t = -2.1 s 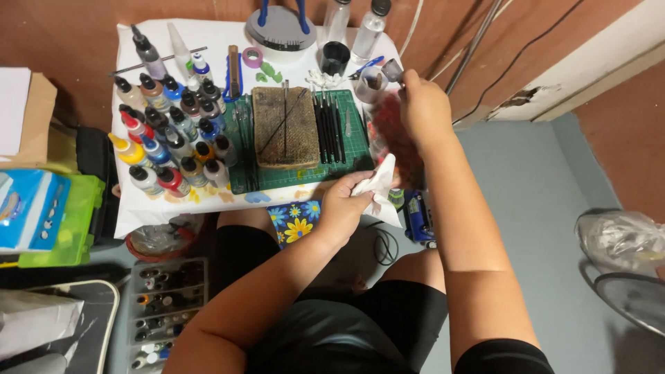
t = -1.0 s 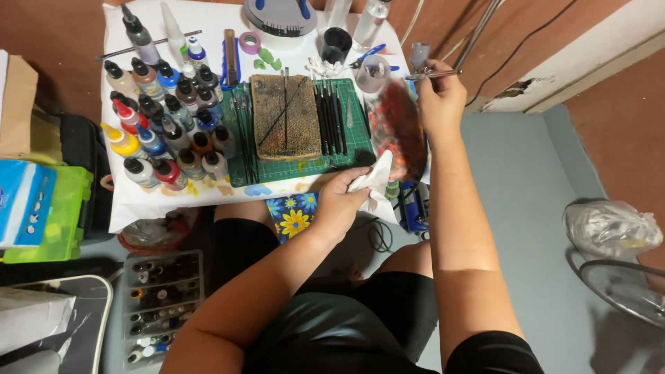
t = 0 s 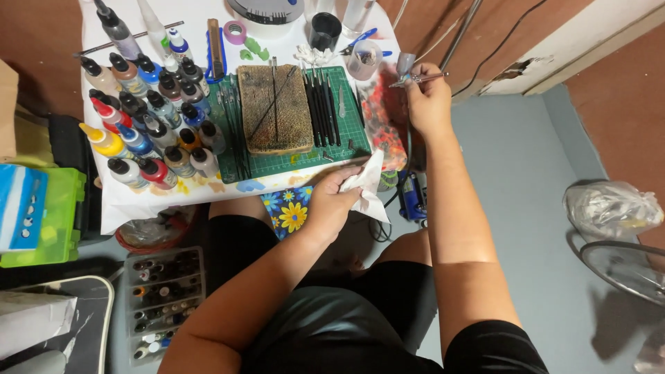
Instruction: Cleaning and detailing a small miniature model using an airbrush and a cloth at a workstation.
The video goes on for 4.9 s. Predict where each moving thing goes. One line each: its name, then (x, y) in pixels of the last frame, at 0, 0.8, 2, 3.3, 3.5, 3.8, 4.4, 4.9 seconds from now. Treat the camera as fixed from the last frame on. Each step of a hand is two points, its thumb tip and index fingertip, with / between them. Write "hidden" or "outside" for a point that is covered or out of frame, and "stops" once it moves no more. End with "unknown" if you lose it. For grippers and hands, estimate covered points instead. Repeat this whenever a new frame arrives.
silver airbrush: (415, 79) (390, 98) (391, 100) (405, 105) stops
white tissue: (368, 185) (365, 183) (365, 180) (372, 186) (384, 182) (408, 197) (416, 204) (406, 180)
left hand: (359, 190)/(359, 169) (356, 190)/(355, 167) (358, 187)/(357, 165) (366, 183)/(370, 170) (380, 176)/(387, 167) (400, 205)/(408, 200) (404, 210)/(407, 207) (401, 184)/(404, 172)
right hand: (411, 81)/(413, 79) (397, 105)/(385, 99) (400, 113)/(399, 98) (407, 207)/(399, 197) (396, 222)/(381, 221) (384, 217)/(381, 220) (390, 230)/(377, 226) (406, 230)/(394, 231)

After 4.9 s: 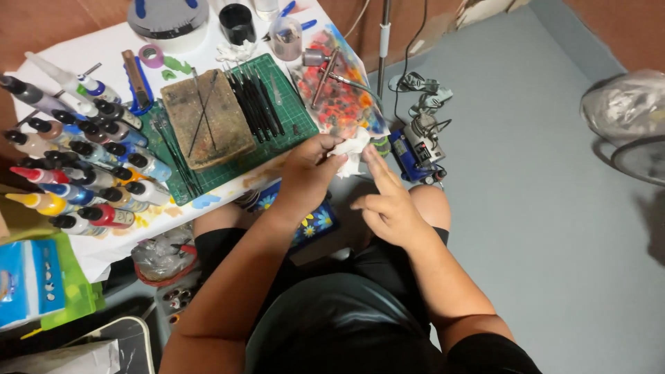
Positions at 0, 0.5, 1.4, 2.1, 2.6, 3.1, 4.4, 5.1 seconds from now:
white tissue: (351, 152) (378, 174) (388, 184) (379, 169) (369, 159) (372, 151) (394, 173) (384, 163)
left hand: (347, 157)/(348, 144) (369, 180)/(367, 169) (366, 172)/(363, 177) (364, 155)/(358, 162) (361, 158)/(352, 164) (364, 154)/(358, 156) (377, 165)/(374, 166) (371, 162)/(373, 163)
right hand: (362, 203)/(350, 208) (355, 197)/(343, 191) (359, 206)/(356, 208) (361, 197)/(361, 192) (374, 192)/(370, 188) (369, 187)/(368, 180) (385, 193)/(379, 180) (427, 178)/(385, 150)

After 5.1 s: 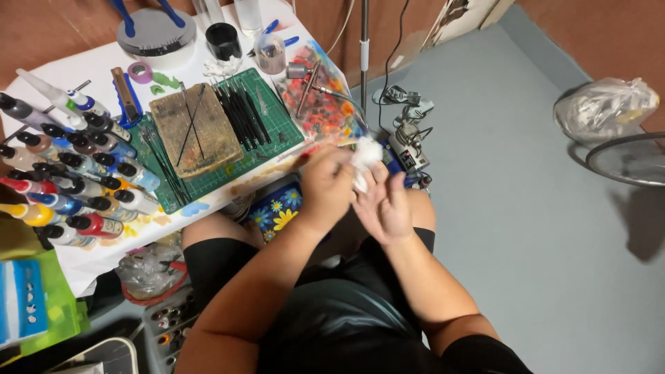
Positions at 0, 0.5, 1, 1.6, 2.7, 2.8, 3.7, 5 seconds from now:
white tissue: (365, 159) (381, 169) (372, 168) (361, 176) (351, 179) (345, 180) (335, 183) hidden
left hand: (353, 158)/(355, 159) (373, 175)/(372, 175) (366, 170)/(372, 171) (360, 176)/(365, 184) (354, 187)/(349, 181) (351, 183)/(353, 182) (353, 184)/(349, 189) (357, 215)/(343, 224)
right hand: (407, 171)/(365, 147) (375, 171)/(366, 149) (366, 169)/(353, 146) (369, 177)/(365, 154) (354, 190)/(369, 155) (354, 193)/(366, 157) (345, 189)/(374, 161) (335, 214)/(336, 183)

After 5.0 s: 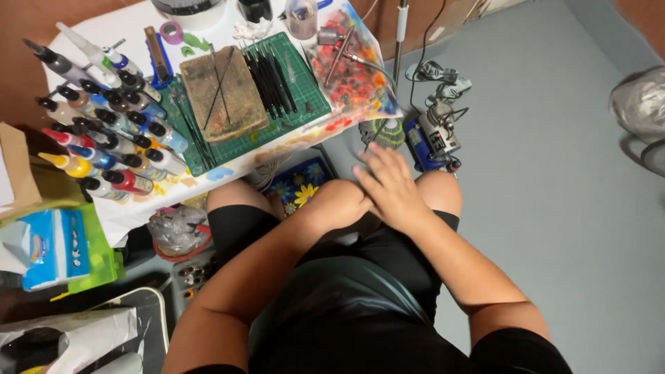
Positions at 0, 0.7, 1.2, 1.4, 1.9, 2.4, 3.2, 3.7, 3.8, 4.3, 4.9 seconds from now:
white tissue: hidden hidden (363, 176) (375, 181) (378, 176) (389, 189) (409, 173) (377, 169) (365, 180) (373, 171) (361, 164)
left hand: (379, 195)/(364, 203) (372, 202)/(356, 207) (354, 168)/(370, 163) (373, 183)/(380, 161) (375, 181)/(376, 171) (382, 196)/(385, 190) (369, 190)/(378, 162) (361, 198)/(374, 180) (359, 199)/(371, 185) (363, 199)/(373, 189) (363, 199)/(374, 161)
right hand: (357, 192)/(361, 160) (363, 191)/(362, 162) (383, 172)/(385, 135) (399, 157)/(381, 136) (425, 159)/(367, 136) (426, 159)/(373, 135) (426, 154)/(408, 166) (377, 175)/(373, 170) (373, 179)/(368, 175) (376, 180)/(368, 176) (374, 176)/(369, 171)

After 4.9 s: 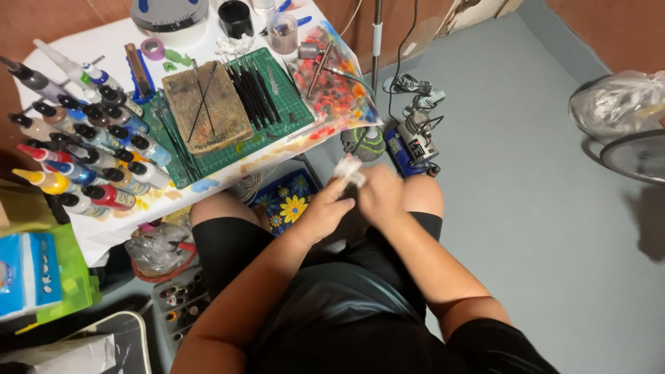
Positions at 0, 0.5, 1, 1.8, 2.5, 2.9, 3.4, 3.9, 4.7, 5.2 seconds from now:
white tissue: (349, 169) (366, 166) (353, 170) (340, 183) (341, 164) (332, 168) (340, 166) (341, 164) (337, 173) (340, 184)
left hand: (352, 204)/(361, 166) (351, 192)/(357, 160) (345, 189)/(333, 152) (346, 185)/(332, 151) (295, 171)/(352, 167) (289, 172)/(350, 167) (299, 172)/(348, 166) (295, 172)/(334, 154) (334, 167)/(331, 172) (335, 176)/(332, 175)
right hand: (362, 180)/(356, 176) (373, 174)/(371, 168) (360, 190)/(358, 185) (346, 194)/(345, 191) (341, 186)/(338, 180) (344, 181)/(342, 177) (355, 166)/(354, 165) (348, 166)/(350, 165) (335, 172)/(338, 170) (341, 171)/(344, 179)

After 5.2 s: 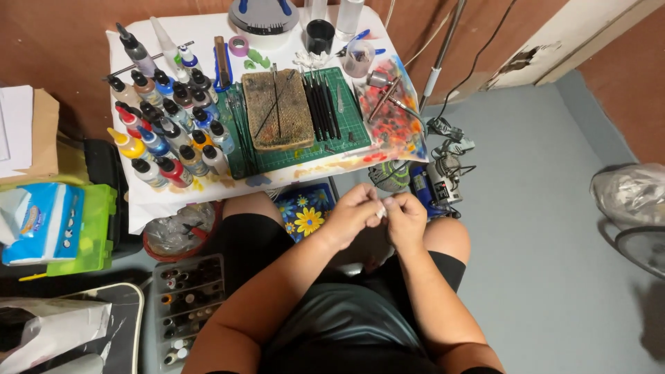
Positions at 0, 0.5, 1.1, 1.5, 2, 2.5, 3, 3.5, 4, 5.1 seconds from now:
white tissue: (381, 210) (381, 200) (339, 61) stops
left hand: (381, 202)/(378, 199) (373, 205)/(381, 193) (337, 220)/(345, 216) (345, 217)/(331, 225) (345, 221)/(352, 219) (364, 203)/(372, 193) (354, 234)/(357, 227) (349, 238)/(350, 233) (346, 238)/(349, 233) (344, 235)/(351, 231)
right hand: (387, 198)/(387, 206) (382, 200)/(377, 200) (342, 78)/(338, 68) (353, 66)/(356, 68) (414, 126)/(383, 110) (383, 195)/(383, 209) (362, 155)/(374, 134) (351, 144)/(359, 123) (351, 143)/(358, 122) (364, 132)/(384, 105)

